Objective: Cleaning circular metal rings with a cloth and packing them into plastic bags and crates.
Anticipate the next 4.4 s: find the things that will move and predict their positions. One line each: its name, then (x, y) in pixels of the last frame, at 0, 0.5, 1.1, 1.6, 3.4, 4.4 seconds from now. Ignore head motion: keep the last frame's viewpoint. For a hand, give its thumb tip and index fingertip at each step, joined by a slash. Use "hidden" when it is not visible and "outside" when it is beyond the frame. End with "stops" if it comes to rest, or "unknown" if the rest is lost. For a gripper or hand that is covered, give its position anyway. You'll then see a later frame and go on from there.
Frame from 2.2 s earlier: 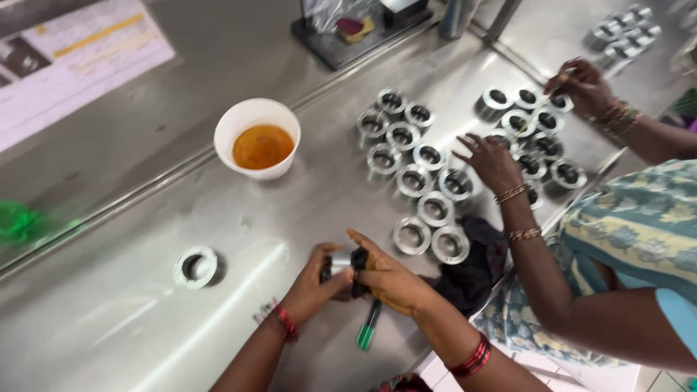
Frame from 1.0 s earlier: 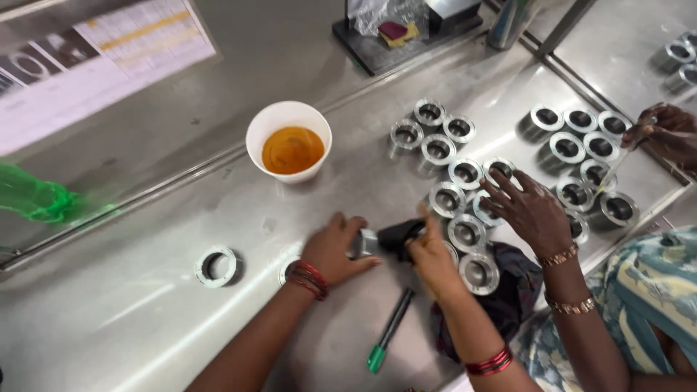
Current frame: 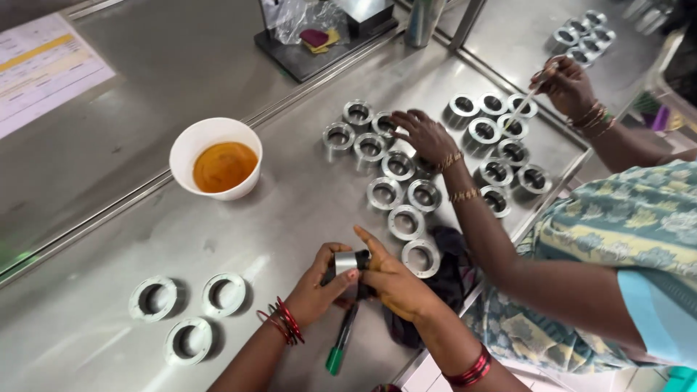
metal ring: (346, 265) (229, 339) stops
metal ring: (383, 194) (379, 203) (334, 256) (311, 270) (262, 278) (262, 278)
metal ring: hidden hidden hidden hidden (321, 242) (304, 271)
small black cloth: (363, 265) (422, 238) (401, 237) (343, 259) (342, 226) (344, 255)
left hand: (358, 276)/(349, 246) (376, 225)/(376, 173) (353, 275)/(335, 242) (332, 284)/(316, 252) (328, 234)/(321, 232) (315, 247)/(315, 239)
right hand: (410, 142)/(391, 137) (386, 162)/(364, 161) (378, 189)/(350, 185) (342, 269)/(339, 229) (340, 253)/(329, 217) (341, 264)/(337, 208)

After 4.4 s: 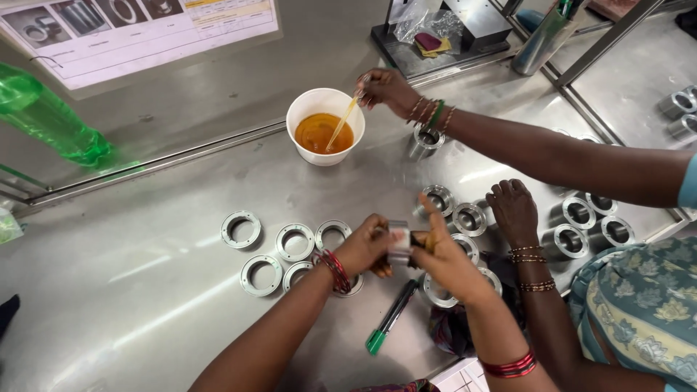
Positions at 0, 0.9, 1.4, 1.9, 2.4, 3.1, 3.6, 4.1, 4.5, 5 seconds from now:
metal ring: (399, 243) (370, 263) stops
metal ring: (436, 200) (444, 214) (438, 246) (348, 212) stops
metal ring: (440, 289) (440, 289) (440, 289) (446, 293) (430, 271) (374, 220) (358, 227) (368, 233) (422, 264) (398, 246)
small black cloth: (415, 246) (471, 260) (447, 264) (507, 282) (444, 294) (428, 305) (469, 294) (573, 147) (439, 275) (508, 277)
dark cloth with reddish patches: (457, 324) (457, 324) (457, 324) (457, 324) (457, 324) (457, 324) (463, 311) (539, 111) stops
left hand: (397, 229)/(391, 223) (438, 234)/(448, 197) (439, 268)/(438, 228) (438, 307)/(434, 256) (437, 254)/(423, 262) (375, 201)/(369, 213) (361, 210)/(356, 221) (368, 220)/(366, 227) (420, 257)/(414, 250) (425, 265)/(424, 227)
right hand: (412, 253)/(420, 201) (474, 259)/(479, 249) (448, 259)/(450, 223) (506, 294)/(511, 263) (447, 290)/(459, 241) (442, 330)/(417, 304) (482, 305)/(467, 285) (582, 153)/(569, 135) (436, 277)/(443, 229) (518, 286)/(528, 254)

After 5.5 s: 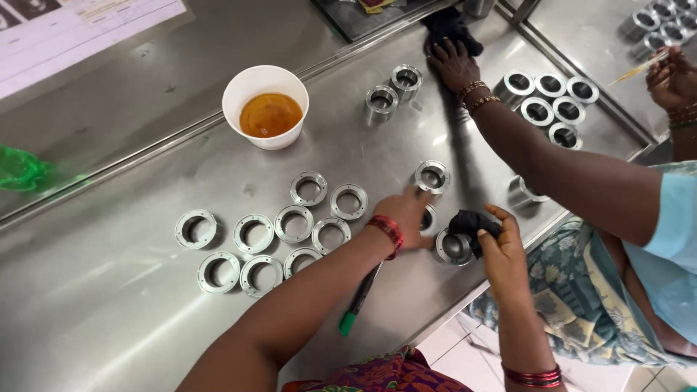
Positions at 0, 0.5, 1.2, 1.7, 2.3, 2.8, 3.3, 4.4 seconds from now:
metal ring: (423, 220) (419, 227) (366, 244) stops
metal ring: (432, 176) (432, 176) (434, 204) (403, 191) (365, 174) (365, 174) (350, 178) (102, 256)
metal ring: (454, 246) (454, 246) (454, 246) (454, 246) (441, 211) (397, 213) (359, 215) hidden
small black cloth: (473, 226) (430, 247) (442, 218) (466, 216) (448, 241) (456, 197) (439, 217) (439, 217)
green-capped marker: (358, 301) (358, 301) (358, 301) (358, 301) (358, 301) (358, 301) (370, 274) hidden
left hand: (428, 241)/(430, 200) (428, 250)/(421, 206) (445, 190)/(425, 193) (410, 202)/(403, 174) (449, 217)/(440, 206) (405, 233)/(405, 201) (381, 301)/(383, 283) outside
right hand: (479, 232)/(485, 206) (433, 239)/(440, 201) (450, 216)/(472, 180) (478, 216)/(498, 183) (448, 227)/(458, 191) (466, 210)/(461, 181) (365, 154)/(346, 145) (88, 281)/(81, 259)

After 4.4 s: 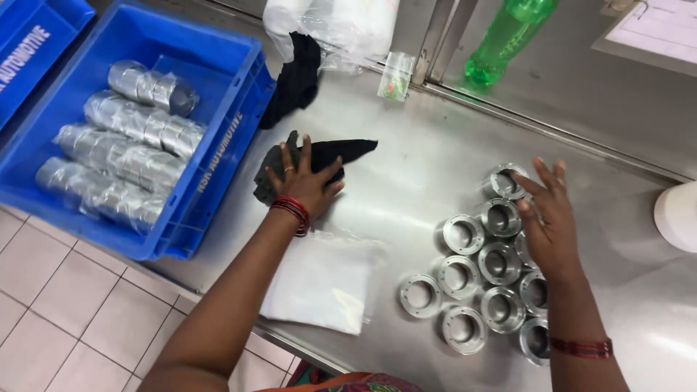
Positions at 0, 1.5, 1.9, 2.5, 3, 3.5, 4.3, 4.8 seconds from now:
metal ring: (507, 182) (506, 163) stops
black and grey cloth: (310, 163) (480, 241) (404, 254) (437, 219) (445, 112) stops
stack of clear plastic bags: (321, 281) (321, 281) (321, 281) (321, 281) (324, 269) (328, 270) (282, 257) hidden
left hand: (342, 184)/(340, 153) (488, 269)/(507, 251) (438, 232)/(470, 247) (319, 231)/(341, 206) (302, 268)/(285, 214) (309, 268)/(328, 210) (279, 239)/(283, 200) unknown
right hand: (520, 201)/(516, 178) (530, 224)/(507, 215) (443, 270)/(437, 247) (446, 174)/(455, 183) (375, 259)/(397, 244) (355, 285)/(381, 238) (326, 267)/(357, 236) (380, 222)/(392, 196)

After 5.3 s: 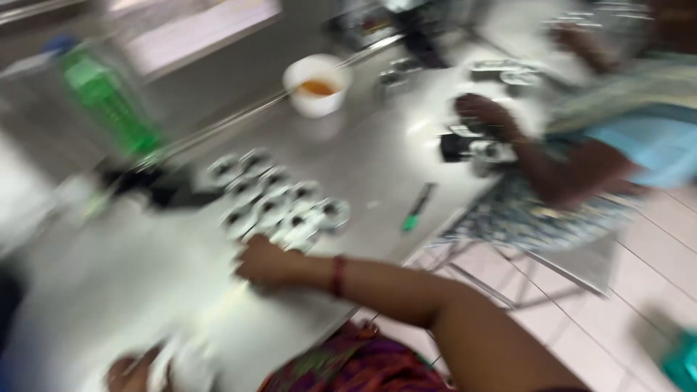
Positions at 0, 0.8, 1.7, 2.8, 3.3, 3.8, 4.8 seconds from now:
metal ring: (266, 241) (266, 241) (266, 241) (266, 241) (247, 239) (240, 290) (183, 314)
metal ring: (274, 286) (283, 299) (249, 289) (233, 275) (177, 290) stops
right hand: (263, 284)/(250, 278) (303, 317)/(269, 282) (249, 310)/(235, 287) (246, 280)/(234, 269) (252, 263)/(256, 218) (272, 302)/(251, 264) (239, 315)/(234, 296)

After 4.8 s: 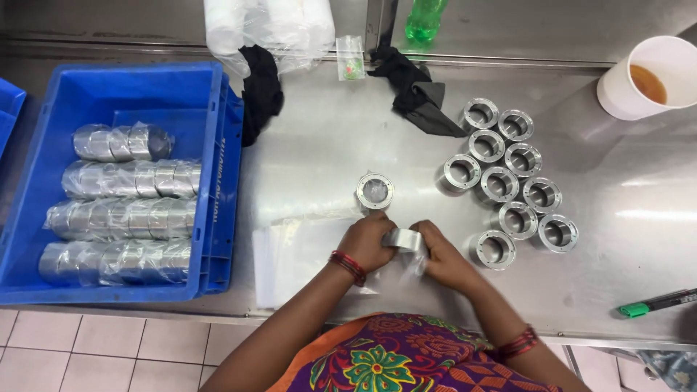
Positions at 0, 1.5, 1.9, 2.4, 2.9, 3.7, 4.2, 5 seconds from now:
metal ring: (461, 172) (413, 253) (399, 246) (426, 228) (390, 161) stops
metal ring: (405, 241) (404, 192) stops
metal ring: (494, 249) (494, 249) (494, 249) (494, 249) (485, 254) (401, 250) (410, 252) (421, 249)
left hand: (395, 250)/(394, 233) (408, 245)/(404, 244) (391, 255)/(389, 232) (381, 255)/(377, 242) (393, 260)/(391, 259) (389, 244)/(391, 238) (398, 252)/(399, 239) (428, 250)/(428, 245)
right hand: (410, 256)/(415, 237) (408, 281)/(403, 231) (397, 247)/(406, 235) (429, 237)/(433, 222) (488, 285)/(478, 235) (416, 265)/(414, 232) (427, 262)/(420, 233) (409, 268)/(411, 224)

